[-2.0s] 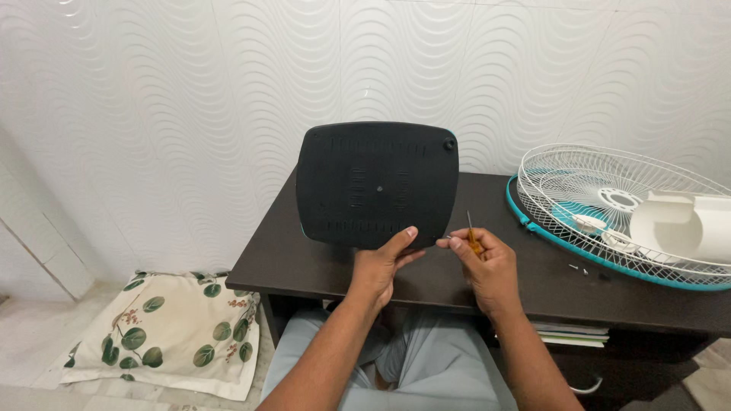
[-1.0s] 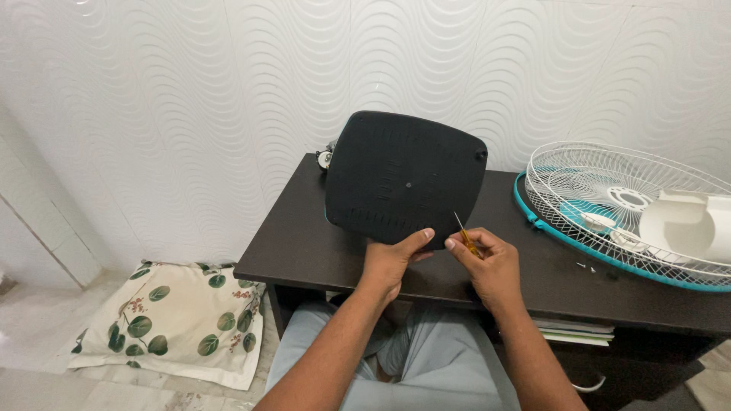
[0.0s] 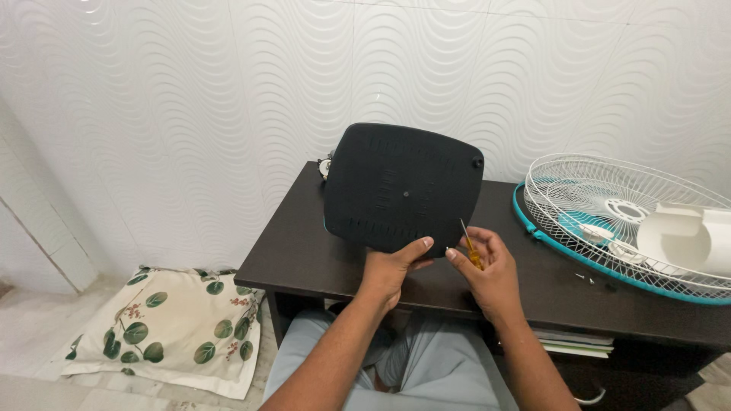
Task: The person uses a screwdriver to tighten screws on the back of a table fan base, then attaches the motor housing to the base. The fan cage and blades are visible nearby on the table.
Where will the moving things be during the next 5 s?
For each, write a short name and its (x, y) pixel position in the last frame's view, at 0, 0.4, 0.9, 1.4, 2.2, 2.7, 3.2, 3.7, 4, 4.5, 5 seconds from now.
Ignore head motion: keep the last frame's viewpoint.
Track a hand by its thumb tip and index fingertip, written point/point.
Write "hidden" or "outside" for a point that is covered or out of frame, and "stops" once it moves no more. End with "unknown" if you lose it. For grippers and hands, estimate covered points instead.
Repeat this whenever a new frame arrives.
teal fan stand with black base plate: (403, 191) (409, 189) (410, 190) (410, 190) (411, 189) (416, 192) (419, 192) stops
yellow-handled screwdriver: (472, 249) (467, 252) (461, 259) (467, 259) (465, 256) (494, 287) (483, 285) (477, 285) (478, 285) (480, 282) (482, 277)
left hand: (429, 241)/(419, 227) (432, 242)/(420, 226) (431, 243)/(420, 228) (432, 242)/(422, 230) (432, 243)/(418, 227) (433, 246)/(414, 229) (433, 246)/(410, 230) (434, 249)/(417, 232) (433, 249)/(415, 233) (434, 250)/(418, 235) (434, 250)/(415, 241)
right hand: (450, 250)/(463, 230) (452, 251)/(460, 249) (449, 256)/(452, 247) (452, 254)/(460, 249) (452, 256)/(462, 264) (480, 284)/(488, 275) (476, 289)/(476, 273) (469, 280)/(475, 275) (476, 292)/(487, 280) (474, 284)/(491, 270) (480, 286)/(496, 276)

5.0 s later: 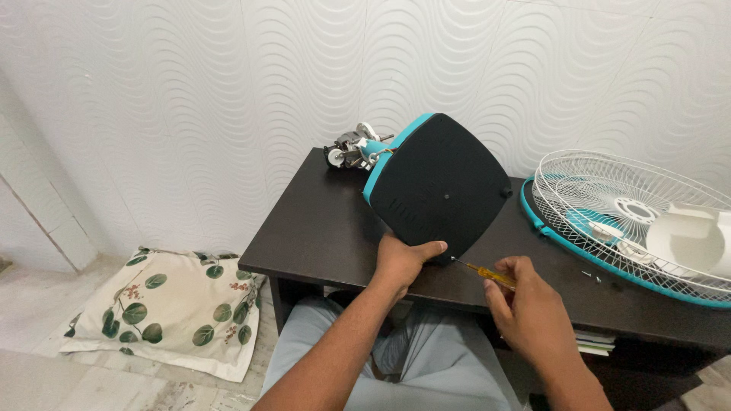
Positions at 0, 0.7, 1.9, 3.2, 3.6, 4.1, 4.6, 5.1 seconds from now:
yellow-handled screwdriver: (490, 275) (482, 275) (471, 277) (469, 267) (468, 267) (469, 270) (463, 270) (476, 270)
right hand: (488, 283)/(505, 275) (477, 280)/(487, 279) (472, 285)/(474, 272) (483, 286)/(474, 263) (477, 275)/(482, 276) (473, 273)/(476, 279) (469, 272)/(464, 285) (478, 273)/(483, 274)

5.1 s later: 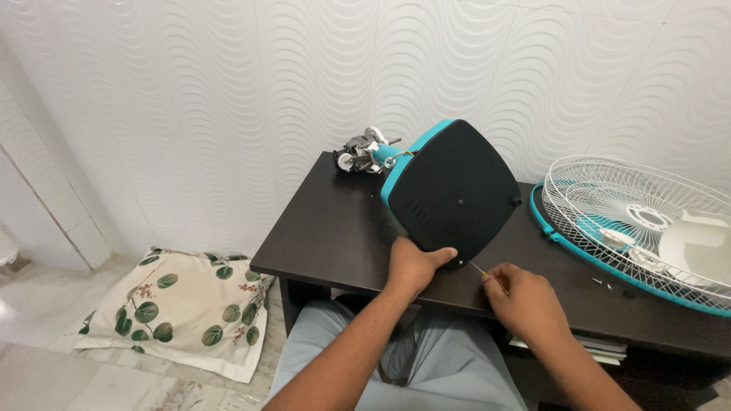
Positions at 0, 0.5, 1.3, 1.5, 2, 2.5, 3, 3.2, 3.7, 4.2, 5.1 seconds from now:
teal fan stand with black base plate: (448, 192) (435, 202) (429, 207) (432, 210) (424, 191) (432, 207) (420, 210) (421, 207) (420, 206) (417, 206) (424, 206)
yellow-handled screwdriver: (485, 275) (499, 268) (481, 254) (482, 254) (482, 254) (483, 255) (486, 250) (496, 248) (503, 251) (506, 259) (506, 259)
small silver screw: (461, 261) (459, 265) hidden hidden hidden hidden hidden hidden (475, 245) stops
left hand: (454, 252)/(441, 247) (434, 253)/(417, 252) (473, 267)/(526, 264) (417, 231)/(458, 211) (433, 223)/(437, 199) (407, 193)/(378, 171) (371, 208)/(367, 201) (367, 209)/(363, 202) (370, 209)/(371, 212) (367, 209)/(368, 217) (384, 211)/(361, 215)
right hand: (487, 278)/(493, 279) (486, 267)/(499, 268) (456, 249)/(473, 272) (458, 247)/(481, 259) (456, 254)/(464, 258) (461, 252)/(474, 265) (468, 244)/(484, 235) (480, 242)/(489, 243) (501, 258)/(505, 243) (596, 277)/(601, 267) (604, 279)/(609, 281)

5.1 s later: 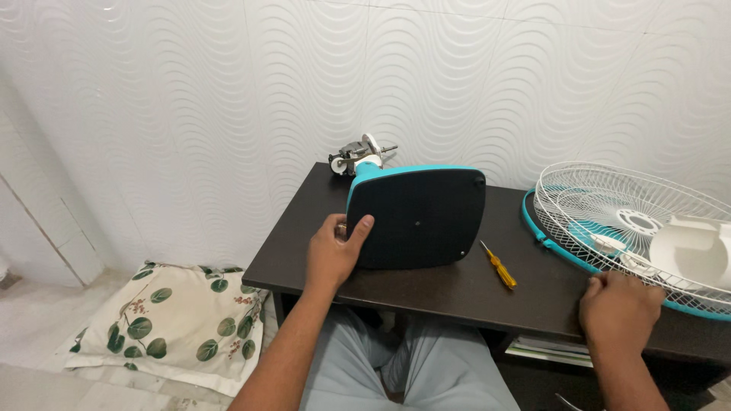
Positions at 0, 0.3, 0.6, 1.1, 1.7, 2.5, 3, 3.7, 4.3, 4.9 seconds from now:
teal fan stand with black base plate: (412, 213) (411, 213) (406, 201) (413, 202) (416, 201) (422, 211) (422, 214) (422, 214) (424, 214) (431, 212)
small silver screw: (463, 253) (454, 254) (461, 239) (446, 246) (440, 245) (432, 261) stops
small silver screw: hidden hidden (388, 273) (361, 264) (365, 264) hidden hidden hidden hidden (386, 266)
left hand: (373, 220)/(350, 224) (377, 230)/(353, 229) (362, 219)/(348, 224) (365, 219)/(350, 230) (369, 218)/(359, 244) (381, 226)/(361, 248) (384, 228)/(363, 248) (384, 226)/(364, 244) (385, 226)/(365, 247) (399, 227)/(384, 236)
right hand: (594, 283)/(599, 284) (571, 275)/(576, 276) (392, 280)/(394, 270) (365, 267)/(365, 259) (370, 266)/(369, 261) (366, 265)/(374, 270) (368, 270)/(373, 266) (368, 268)/(376, 270) (370, 265)/(376, 267) (490, 283)/(503, 277)

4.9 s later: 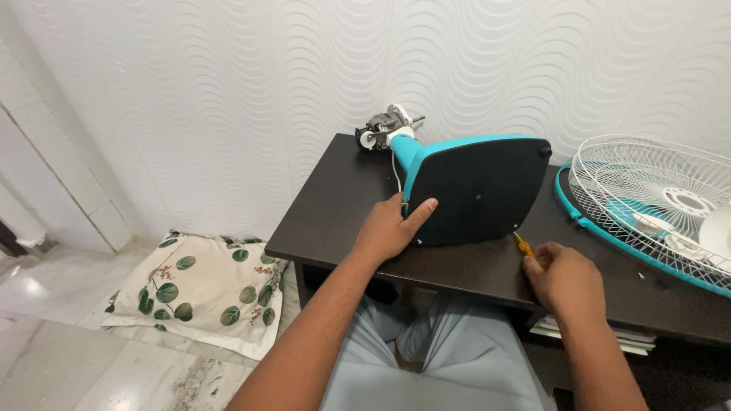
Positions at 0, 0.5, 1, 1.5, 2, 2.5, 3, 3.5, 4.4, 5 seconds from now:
yellow-handled screwdriver: (525, 248) (470, 262) (472, 265) (471, 267) (467, 263) (456, 258) (461, 261) (463, 265) (458, 262) (452, 257)
left hand: (436, 201)/(416, 211) (445, 200)/(422, 220) stops
right hand: (527, 263)/(541, 257) (474, 265)/(469, 250) (473, 270)/(470, 254) (468, 273)/(464, 256) (467, 271)/(465, 257) (473, 252)/(470, 259) (459, 266)/(471, 261) (462, 269)/(465, 255) (458, 265)/(462, 255) (459, 261)/(470, 276)

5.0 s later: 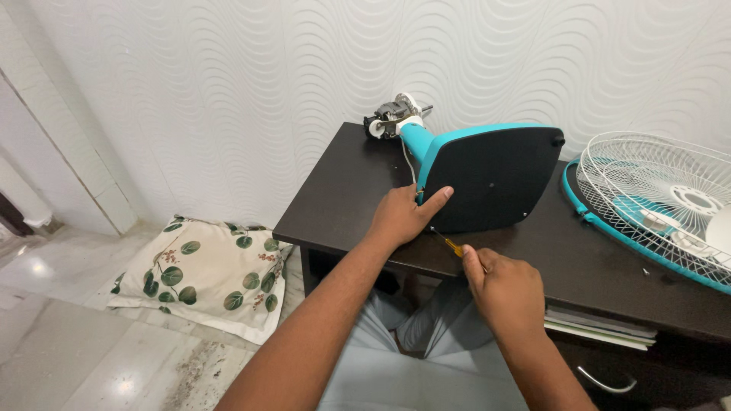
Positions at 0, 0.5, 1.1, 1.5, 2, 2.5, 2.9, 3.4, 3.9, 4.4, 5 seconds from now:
yellow-handled screwdriver: (458, 249) (450, 240) (449, 242) (449, 241) (456, 251) (446, 240) (439, 236) (449, 241) (447, 236) (445, 236) (447, 246)
right hand: (464, 253)/(474, 269) (453, 244)/(463, 242) (457, 248)/(457, 251) (459, 259)/(462, 246) (453, 253)/(461, 248) (448, 247)/(446, 242) (448, 252)/(447, 242) (452, 247)/(455, 242) (454, 238)/(448, 248) (459, 256)/(453, 234) (453, 240)/(446, 246)

